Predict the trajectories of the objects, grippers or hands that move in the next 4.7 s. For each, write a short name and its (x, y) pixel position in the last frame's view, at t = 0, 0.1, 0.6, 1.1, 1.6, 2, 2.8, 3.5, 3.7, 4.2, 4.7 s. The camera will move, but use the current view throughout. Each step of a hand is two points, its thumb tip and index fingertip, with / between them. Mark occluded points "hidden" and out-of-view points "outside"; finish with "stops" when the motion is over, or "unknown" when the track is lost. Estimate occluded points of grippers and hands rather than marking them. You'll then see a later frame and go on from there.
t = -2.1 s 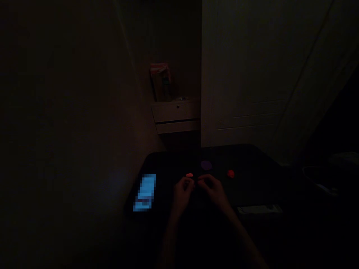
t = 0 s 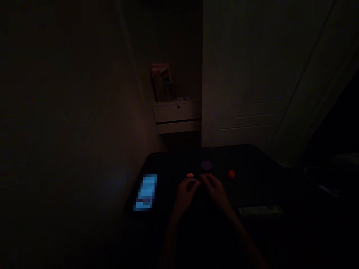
left hand: (199, 183)/(200, 182) (198, 183)/(199, 182) (192, 182)/(196, 185) (191, 179)/(194, 181) (193, 180)/(194, 181) (193, 180)/(194, 185) (196, 181)/(195, 183) (194, 179)/(196, 186) (197, 181)/(196, 187) (192, 178)/(195, 184) (192, 178)/(195, 180)
right hand: (202, 177)/(199, 178) (202, 177)/(199, 178) (201, 178)/(199, 180) (199, 187)/(194, 183) (200, 180)/(199, 182) (200, 179)/(199, 184) (200, 179)/(200, 182) (202, 178)/(199, 180) (200, 178)/(201, 182) (204, 175)/(202, 181) (203, 176)/(201, 179)

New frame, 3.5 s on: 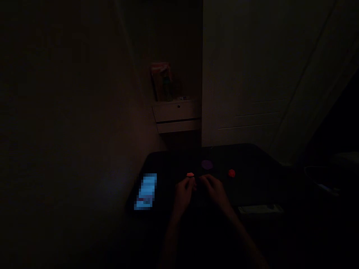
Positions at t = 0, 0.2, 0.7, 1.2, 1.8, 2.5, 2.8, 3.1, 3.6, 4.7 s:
left hand: (194, 178)/(196, 185) (197, 180)/(196, 186) (192, 177)/(195, 183) (192, 177)/(195, 179) (192, 177)/(195, 180) (195, 179)/(195, 183) (198, 184)/(195, 181) (195, 182)/(196, 180) (194, 179)/(196, 181) (192, 176)/(195, 178)

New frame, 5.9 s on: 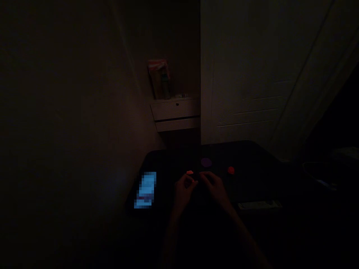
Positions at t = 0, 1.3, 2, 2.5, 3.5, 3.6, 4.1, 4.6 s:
left hand: (197, 181)/(195, 181) (191, 177)/(194, 175) (193, 178)/(194, 176) (193, 177)/(192, 174) (194, 178)/(196, 176) (194, 178)/(197, 179) (194, 178)/(198, 181) (194, 179)/(197, 182)
right hand: (201, 175)/(199, 175) (201, 176)/(198, 175) (199, 177)/(200, 179) (201, 179)/(196, 179) (198, 179)/(194, 177) (198, 179)/(194, 178) (197, 179)/(194, 179) (198, 181)/(195, 181)

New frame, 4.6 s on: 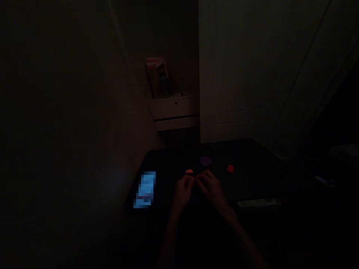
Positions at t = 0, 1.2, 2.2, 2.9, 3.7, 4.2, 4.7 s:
right hand: (197, 180)/(194, 180) (197, 179)/(193, 178) (195, 179)/(192, 180) (197, 179)/(194, 179) (197, 178)/(194, 179) (198, 177)/(196, 178) (204, 172)/(202, 173)

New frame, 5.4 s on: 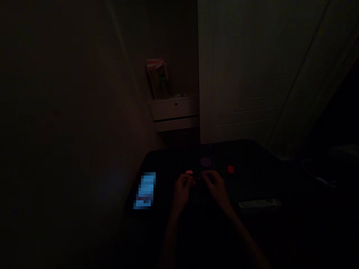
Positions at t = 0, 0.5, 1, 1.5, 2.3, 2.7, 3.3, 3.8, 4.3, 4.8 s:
left hand: (193, 176)/(193, 178) (196, 179)/(193, 182) (191, 175)/(194, 181) (192, 177)/(193, 177) (193, 176)/(194, 184) (193, 176)/(193, 186) (189, 175)/(193, 180) (193, 175)/(193, 185) (192, 177)/(193, 180) (194, 180)/(192, 177)

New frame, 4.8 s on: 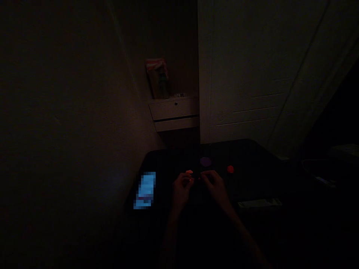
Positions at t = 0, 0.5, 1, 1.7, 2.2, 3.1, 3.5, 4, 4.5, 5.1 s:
right hand: (202, 173)/(201, 175) (202, 174)/(201, 175) (196, 181)/(192, 176) (197, 179)/(195, 177) (197, 179)/(195, 178) stops

